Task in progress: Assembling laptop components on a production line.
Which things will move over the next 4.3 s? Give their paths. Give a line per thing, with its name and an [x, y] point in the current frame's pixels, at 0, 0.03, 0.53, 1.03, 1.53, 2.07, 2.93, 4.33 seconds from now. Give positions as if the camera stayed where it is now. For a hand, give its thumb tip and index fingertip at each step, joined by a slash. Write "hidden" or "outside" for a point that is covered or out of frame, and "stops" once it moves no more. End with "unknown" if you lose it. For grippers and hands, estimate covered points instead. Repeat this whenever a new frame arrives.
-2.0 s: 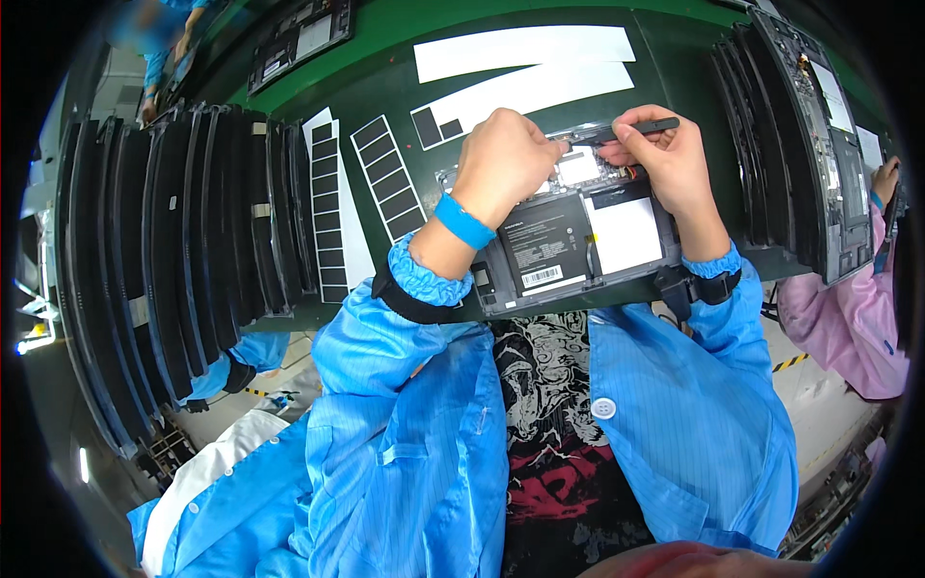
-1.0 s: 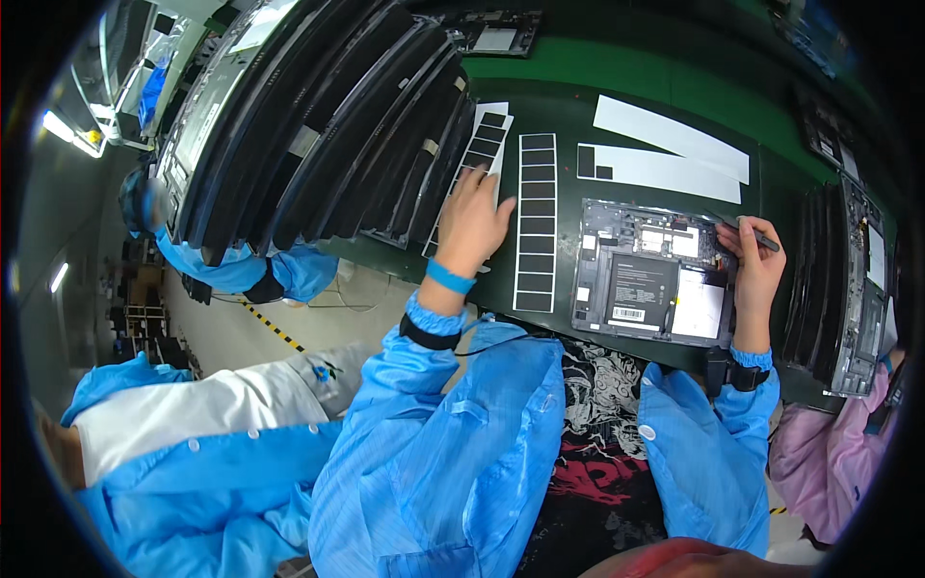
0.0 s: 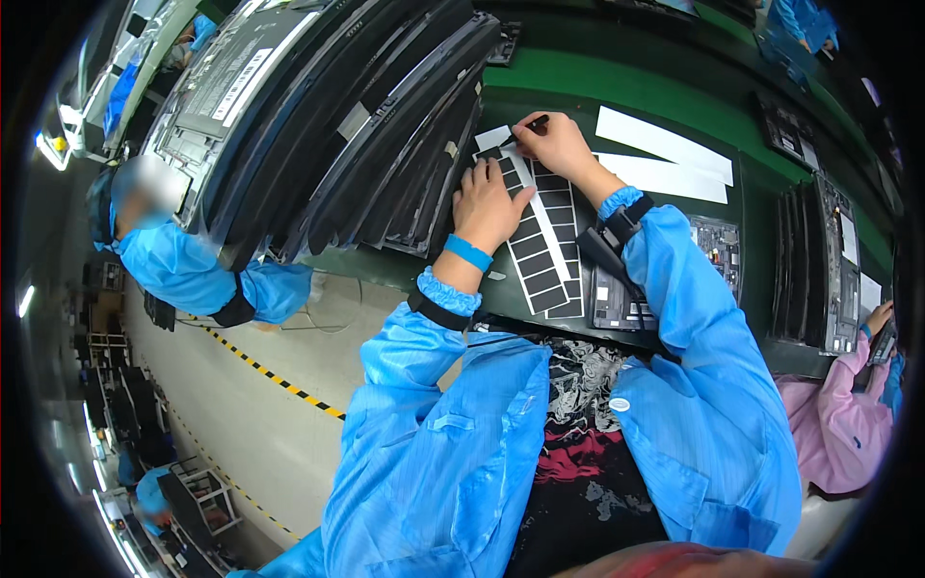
black tweezers: [529, 129] [530, 128] [528, 138] [530, 136] [544, 133] [696, 227] [682, 228] [594, 134]
white strip of black stickers: [526, 224] [525, 223] [524, 225] [521, 225] [526, 229] [536, 201] [536, 201] [522, 230]
left hand: [526, 193]/[489, 160] [527, 195]/[490, 159] [525, 211]/[494, 156] [527, 215]/[495, 156] [527, 216]/[496, 155] [619, 283]/[634, 246] [646, 323]/[654, 253] [535, 210]/[497, 158]
right hand: [517, 128]/[519, 130] [517, 128]/[519, 130] [520, 134]/[522, 136] [522, 135]/[524, 137] [531, 130]/[528, 133] [696, 218]/[685, 216] [683, 223]/[673, 216] [575, 128]/[570, 128]

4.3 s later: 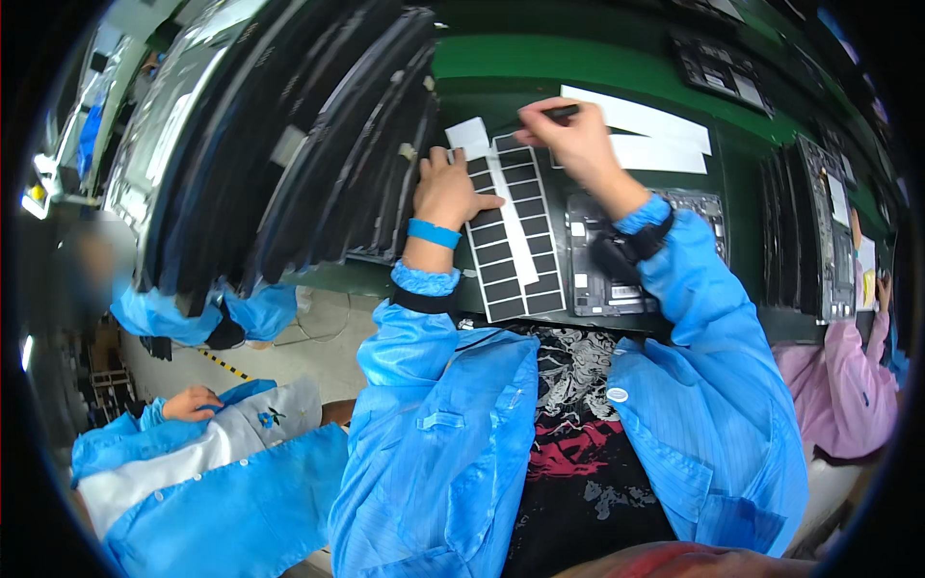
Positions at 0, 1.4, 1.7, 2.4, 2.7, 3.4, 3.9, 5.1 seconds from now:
black tweezers: [549, 116] [707, 216] [703, 213] [704, 212] [721, 202] hidden hidden hidden
open laptop chassis with battery: [636, 253] [636, 253] [636, 253] [636, 253] [643, 241] [606, 66] [473, 31] [473, 31]
open laptop chassis with battery: [720, 72] [720, 72] [720, 72] [720, 72] [720, 72] [720, 72] [670, 48] [652, 247]
white strip of black stickers: [488, 224] [476, 209] [476, 209] [476, 209] [476, 209] [482, 214] [480, 220] [482, 204]
left hand: [500, 202]/[455, 153] [670, 301]/[676, 273] [669, 303]/[675, 276] [672, 306]/[683, 239] [672, 299]/[677, 231] [502, 227]/[479, 191] [499, 258]/[480, 226] [581, 276]/[567, 250]
right hand: [528, 113]/[524, 113] [709, 211]/[700, 206] [704, 207]/[695, 203] [702, 208]/[694, 204] [728, 208]/[718, 194] [675, 87]/[685, 64] [596, 11]/[604, 1] [729, 266]/[734, 248]

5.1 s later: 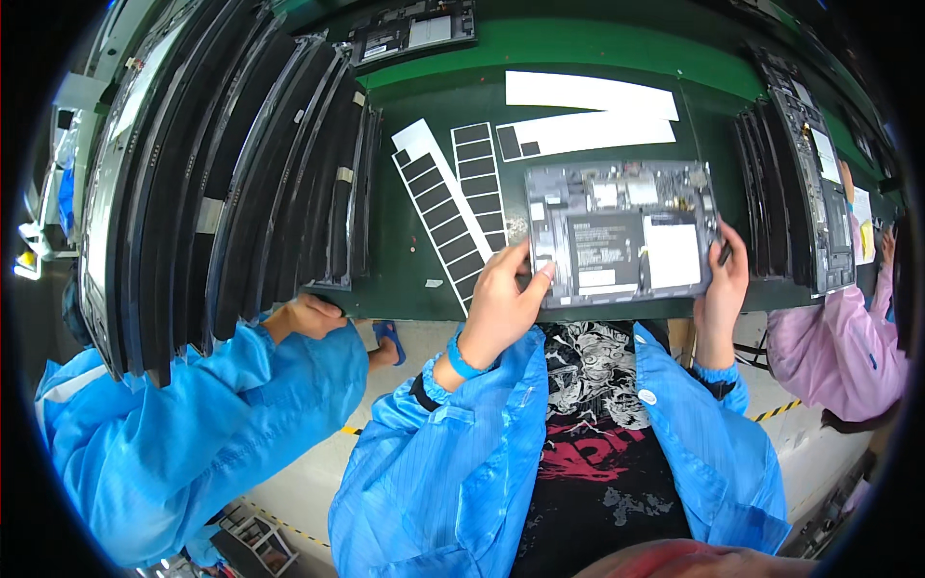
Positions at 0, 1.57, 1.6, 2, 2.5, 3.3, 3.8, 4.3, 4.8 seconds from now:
black tweezers: hidden [559, 127] [560, 128] [573, 122] [689, 172] [665, 167] [666, 166] [664, 167] [688, 162]
left hand: [549, 272]/[534, 245] [548, 194]/[535, 155] [547, 194]/[535, 154] [546, 191]/[536, 157] [613, 181]/[599, 180] [617, 185]/[593, 189] [613, 186]/[589, 188] [609, 187]/[589, 192] [612, 197]/[580, 196]
right hand: [714, 243]/[718, 223] [552, 119]/[558, 125] [551, 120]/[558, 126] [558, 114]/[557, 117] [687, 159]/[683, 155] [654, 160]/[654, 162] [652, 159]/[652, 165] [651, 160]/[651, 166] [685, 153]/[676, 153]

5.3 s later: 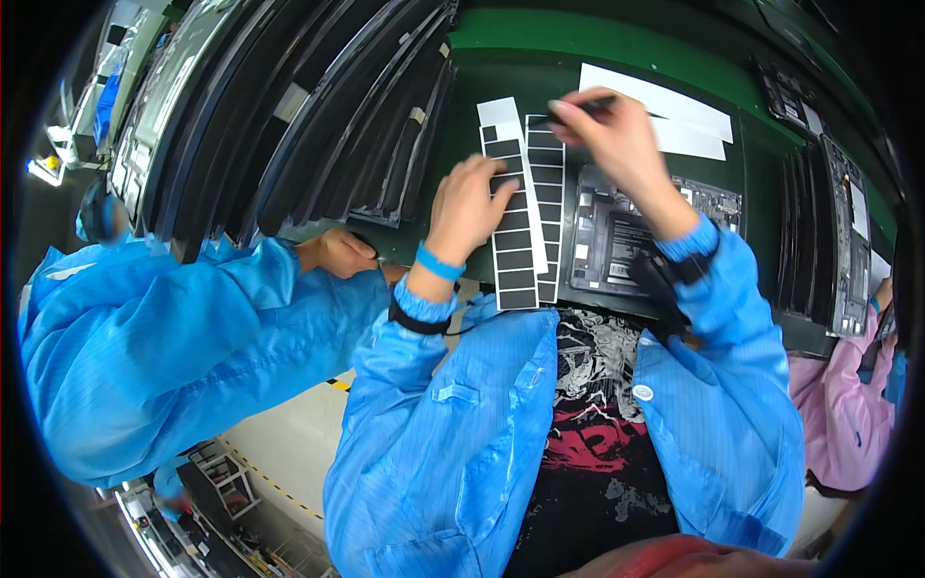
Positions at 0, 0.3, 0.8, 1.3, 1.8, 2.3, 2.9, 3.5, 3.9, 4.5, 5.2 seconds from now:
black tweezers: [581, 107] [529, 110] [527, 110] [527, 108] [716, 191] [678, 194] [677, 176] [675, 155] [498, 101] [537, 82] [739, 213]
white strip of black stickers: [510, 205] [516, 206] [517, 205] [519, 204] [501, 176] [501, 176] [501, 176] [501, 176] [513, 198] [507, 199] [508, 174]
left hand: [513, 190]/[501, 172] [515, 176]/[489, 131] [520, 177]/[490, 131] [520, 178]/[488, 131] [570, 227]/[572, 198] [609, 269]/[616, 234] [635, 269]/[635, 214] [590, 205]/[577, 172] [517, 180]/[484, 143] [515, 184]/[482, 140] [692, 286]/[713, 236]
right hand: [559, 105]/[561, 110] [518, 107]/[527, 108] [518, 107]/[524, 109] [515, 105]/[515, 106] [712, 178]/[704, 172] [677, 188]/[669, 184] unknown

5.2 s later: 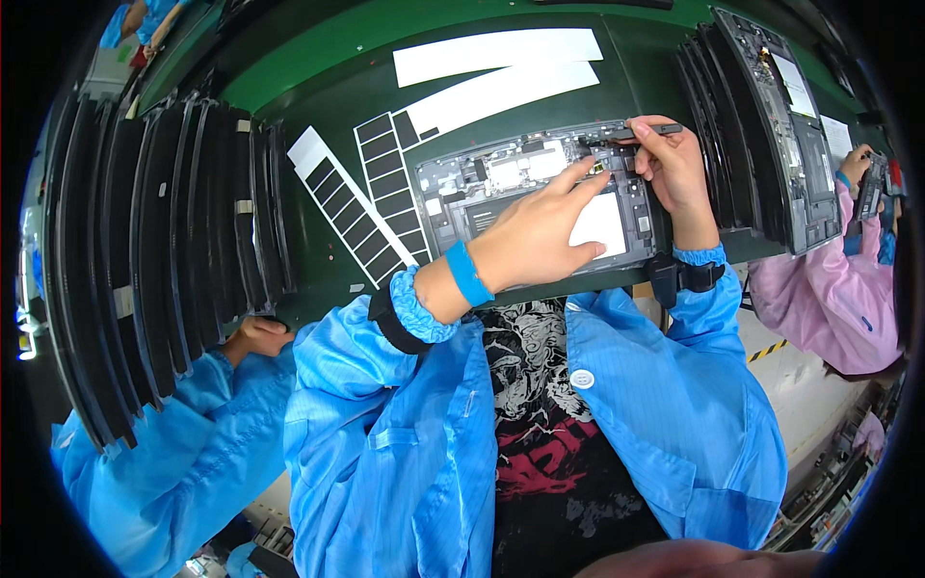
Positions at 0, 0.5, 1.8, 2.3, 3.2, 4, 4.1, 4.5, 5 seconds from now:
black tweezers: [636, 134] [633, 138] hidden hidden hidden hidden [523, 98] [487, 94] [515, 78]
open laptop chassis with battery: [535, 205] [535, 205] [489, 84] [283, 47] stops
open laptop chassis with battery: outside outside outside outside outside [525, 212] stops
left hand: [596, 245]/[605, 178] [590, 253]/[604, 185] [378, 225]/[341, 183] [419, 251]/[388, 214] [413, 246]/[390, 213] [446, 225]/[425, 205] [430, 181]/[409, 156] [452, 161]/[424, 120] [448, 155]/[424, 122]
right hand: [639, 124]/[629, 121] [633, 132]/[625, 128] [608, 87]/[614, 54] outside outside [632, 137]/[607, 114] [525, 84]/[516, 87] [473, 90]/[480, 92] [498, 72]/[496, 72]

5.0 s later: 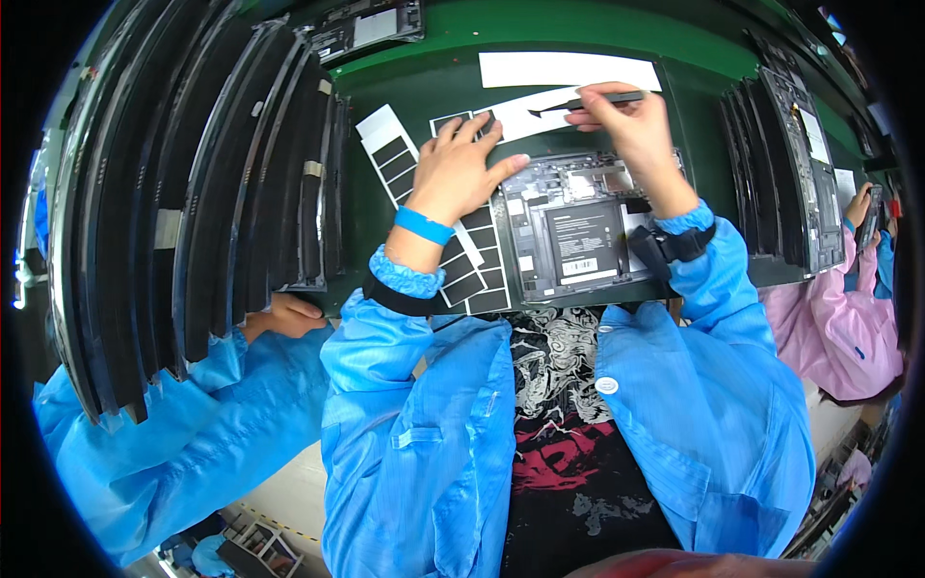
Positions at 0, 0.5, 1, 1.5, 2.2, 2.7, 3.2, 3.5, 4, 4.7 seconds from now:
black tweezers: [596, 101] [653, 153] [653, 154] [650, 156] [671, 151] [457, 123] [460, 124] [455, 124] [453, 136] [613, 170]
white strip of black stickers: [416, 202] [416, 202] [416, 202] [416, 202] [418, 205] [445, 221] [449, 219] [447, 220] [447, 219] [429, 203]
left hand: [520, 161]/[495, 128] [596, 166]/[575, 164] [596, 164]/[574, 172] [596, 165]/[573, 169] [462, 224]/[423, 184] [449, 195]/[417, 157] [452, 194]/[419, 155] [452, 193]/[418, 156] [446, 184]/[417, 155] [555, 255]/[553, 211]
right hand: [584, 93]/[577, 92] [647, 147]/[641, 142] [644, 149]/[640, 145] [642, 151]/[639, 148] [668, 141]/[657, 140] [442, 125]/[447, 124] [445, 125]/[451, 124] [441, 121]/[446, 125] [437, 144]/[434, 134] [608, 162]/[597, 158]

